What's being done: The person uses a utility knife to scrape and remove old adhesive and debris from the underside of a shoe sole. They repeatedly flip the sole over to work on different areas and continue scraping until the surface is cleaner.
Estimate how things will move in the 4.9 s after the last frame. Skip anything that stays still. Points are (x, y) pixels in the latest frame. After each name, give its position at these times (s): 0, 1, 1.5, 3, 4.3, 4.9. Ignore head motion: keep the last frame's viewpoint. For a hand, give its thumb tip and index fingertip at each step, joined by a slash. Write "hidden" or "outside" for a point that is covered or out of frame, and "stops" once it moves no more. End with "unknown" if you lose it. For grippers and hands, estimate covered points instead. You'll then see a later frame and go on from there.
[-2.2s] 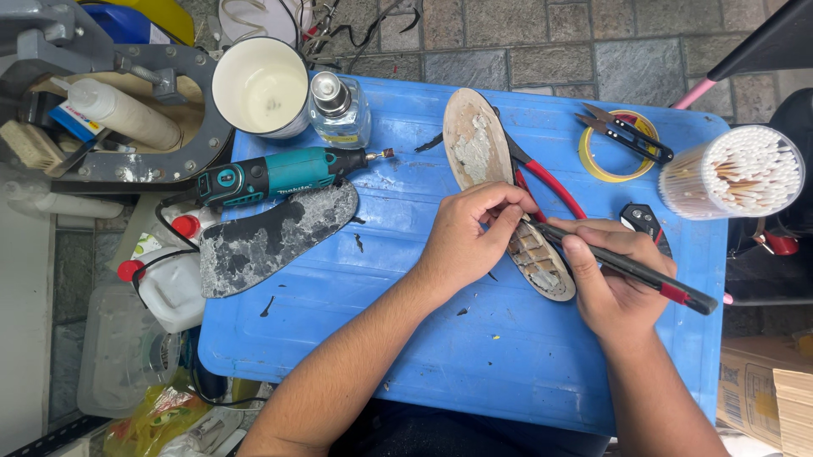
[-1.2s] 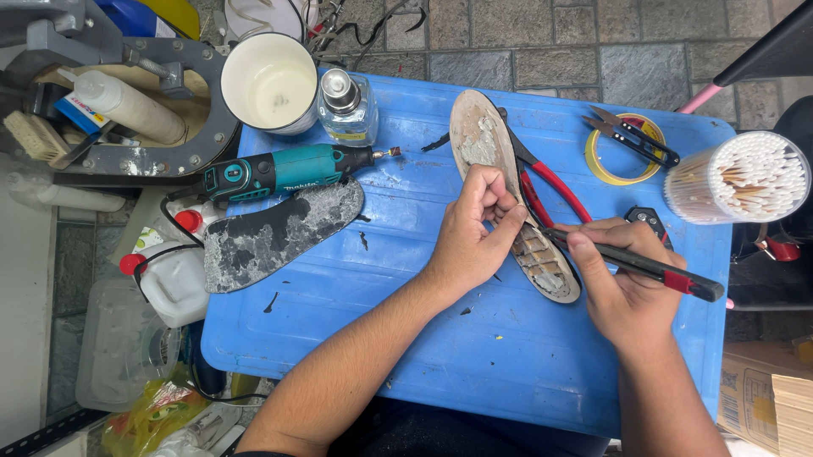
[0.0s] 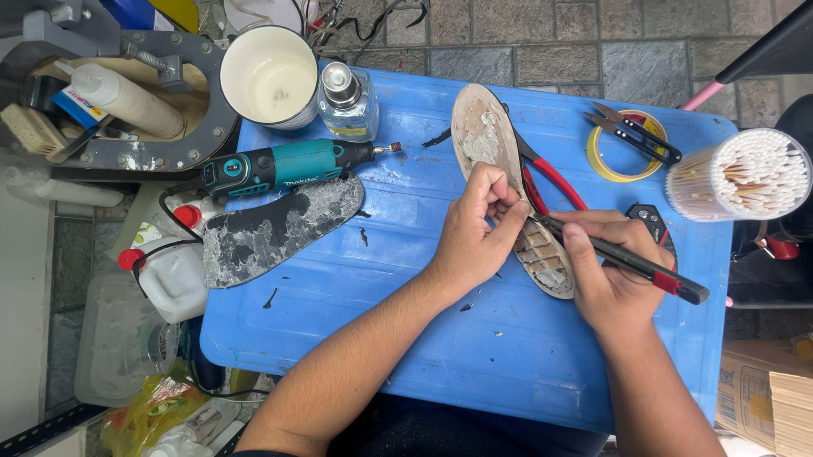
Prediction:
beige shoe sole: (506, 192) (512, 192) (509, 196) (469, 233) (477, 221) (476, 221)
grey and red utility knife: (619, 256) (637, 265) (708, 272) (555, 248) stops
left hand: (524, 204)/(504, 195) (526, 204)/(505, 195) (524, 212)/(512, 195) (460, 271)/(455, 265) (464, 258)/(459, 251) (464, 260)/(459, 255)
right hand: (569, 223)/(584, 233) (580, 241)/(592, 246) (669, 248)/(674, 245) (512, 253)/(522, 223) (513, 258)/(544, 237) (515, 255)/(549, 236)

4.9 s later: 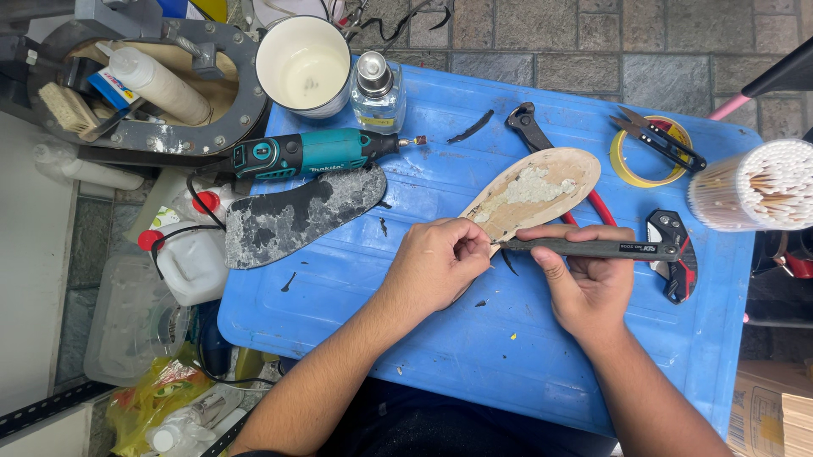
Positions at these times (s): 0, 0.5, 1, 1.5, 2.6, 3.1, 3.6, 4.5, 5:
beige shoe sole: (502, 216) (501, 215) (500, 216) (491, 213) (511, 174) (506, 178) (523, 172) stops
grey and red utility knife: (587, 249) (616, 241) (587, 245) (628, 222) (609, 224) (597, 233) (599, 233) (630, 222) (592, 237)
left hand: (488, 254)/(482, 249) (486, 254)/(481, 251) (488, 256)/(482, 251) (488, 253)/(478, 251) (485, 231)/(484, 215) (498, 212)/(498, 199) (511, 205)/(506, 198) stops
right hand: (540, 252)/(575, 234) (569, 243)/(609, 229) (541, 250)/(573, 233) (583, 214)/(619, 205) (580, 246)/(591, 227) (566, 237)/(582, 224) (567, 232)/(589, 223) (599, 211)/(627, 213) (555, 233)/(577, 224)

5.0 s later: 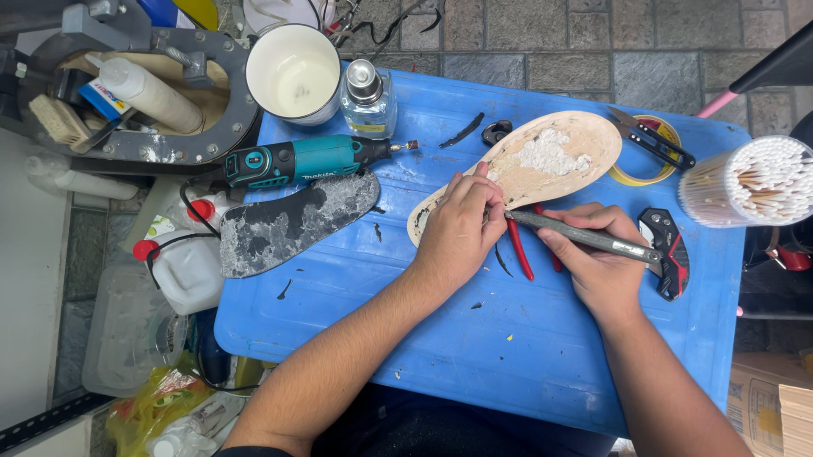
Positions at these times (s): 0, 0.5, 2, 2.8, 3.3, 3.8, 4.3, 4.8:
grey and red utility knife: (583, 236) (582, 234) (586, 239) (598, 235) (581, 231) (576, 234) (652, 224) (639, 254)
right hand: (546, 233)/(568, 223) (544, 230)/(567, 224) (551, 236)/(573, 228) (561, 228)/(586, 224) (547, 227)/(568, 220) (539, 234)/(560, 226) (623, 208)/(638, 217) (666, 206)/(632, 250)

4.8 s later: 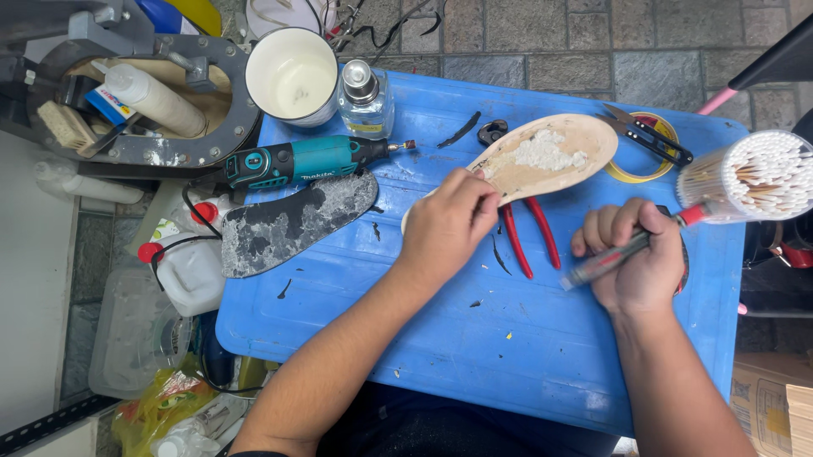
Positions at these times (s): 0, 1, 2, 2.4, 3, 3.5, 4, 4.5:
beige shoe sole: (508, 171) (516, 182) (523, 180) (511, 201) (480, 179) (479, 200) (464, 221) (466, 211)
grey and red utility knife: (631, 248) (552, 221) (562, 224) (566, 228) (556, 228) (653, 230) (578, 214) (560, 228)
red-handled end-cutting pliers: (520, 199) (520, 199) (520, 199) (520, 199) (531, 196) (586, 188) stops
thin beige strip of sole edging: hidden (471, 202) hidden hidden hidden hidden hidden (425, 289)
left hand: (495, 199)/(486, 194) (460, 179)/(473, 191) (492, 222)/(483, 205) (504, 237)/(482, 215) (466, 203)/(462, 185) (471, 214)/(464, 200) (458, 313)/(464, 233) (458, 245)/(482, 214)
right hand: (657, 200)/(625, 244) (532, 194)/(519, 199) (542, 191)/(513, 211) (544, 202)/(534, 221) (522, 236)/(542, 191) (632, 200)/(608, 197) (558, 249)/(567, 205) (570, 240)/(565, 207)

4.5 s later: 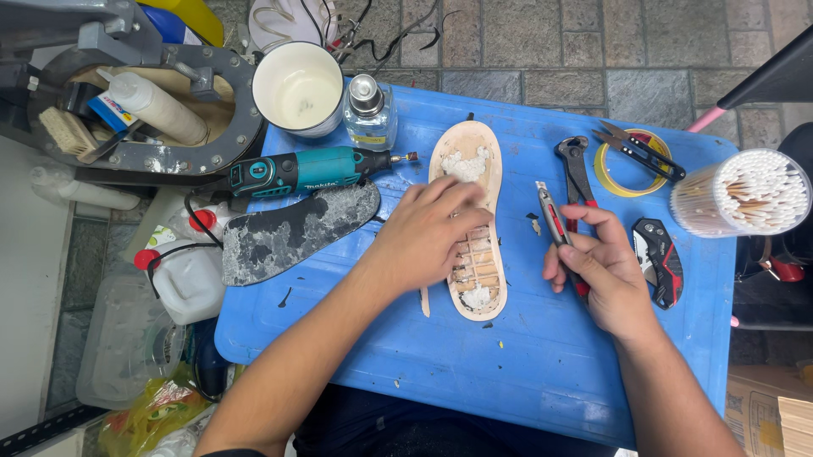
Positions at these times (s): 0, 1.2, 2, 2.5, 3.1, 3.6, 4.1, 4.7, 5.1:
beige shoe sole: (469, 218) (477, 195) stops
grey and red utility knife: (560, 237) (608, 243) (574, 239) (570, 240) (570, 245) (573, 250) (574, 249) (572, 248) (578, 254)
left hand: (460, 252)/(485, 222) (488, 202)/(503, 192) (481, 249)/(501, 197) (481, 250)/(501, 196) (482, 247)/(500, 197) (481, 247)/(499, 199) (480, 248)/(502, 197) (486, 248)/(503, 196) (486, 248)/(510, 194)
right hand: (569, 250)/(565, 217) (567, 219)/(569, 212) (527, 228)/(527, 213) (524, 226)/(524, 213) (525, 228)/(523, 220) (526, 234)/(526, 228) (530, 229)/(530, 221) (527, 233)/(528, 227) (531, 238)/(533, 235)

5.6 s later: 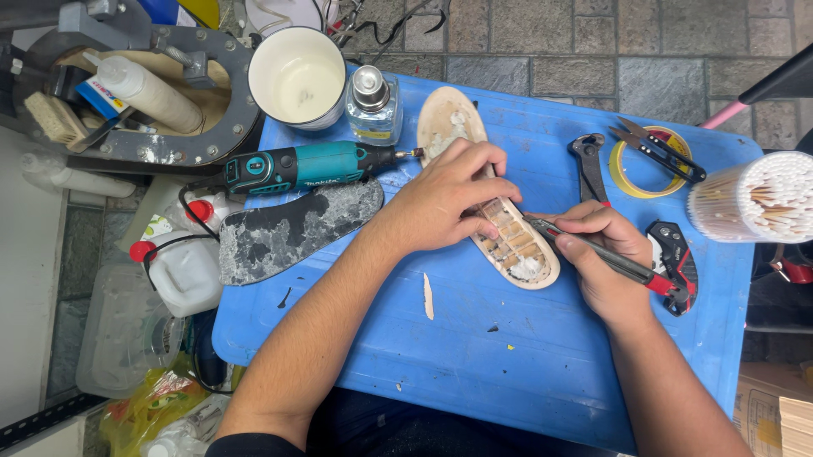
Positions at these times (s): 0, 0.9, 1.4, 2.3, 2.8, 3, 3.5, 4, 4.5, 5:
beige shoe sole: (479, 189) (485, 178) (483, 176) (503, 170) (513, 156) stops
grey and red utility knife: (603, 256) (619, 270) (632, 272) (597, 268) (590, 262) (592, 259) (602, 290) (604, 291) (595, 298) (590, 302)
left hand: (494, 243)/(514, 200) (503, 241)/(508, 196) (502, 238)/(514, 198) (508, 216)/(513, 189) (518, 251)/(542, 209) (518, 251)/(535, 209) (522, 262)/(540, 208) (522, 263)/(539, 210) (524, 258)/(536, 212) (523, 257)/(533, 214)
right hand: (561, 238)/(565, 232) (568, 256)/(573, 246) (578, 254)/(580, 245) (533, 278)/(562, 251) (529, 271)/(559, 245) (536, 271)/(556, 239) (558, 263)/(570, 242) (549, 260)/(562, 249) (547, 264)/(566, 252) (548, 265)/(563, 256)

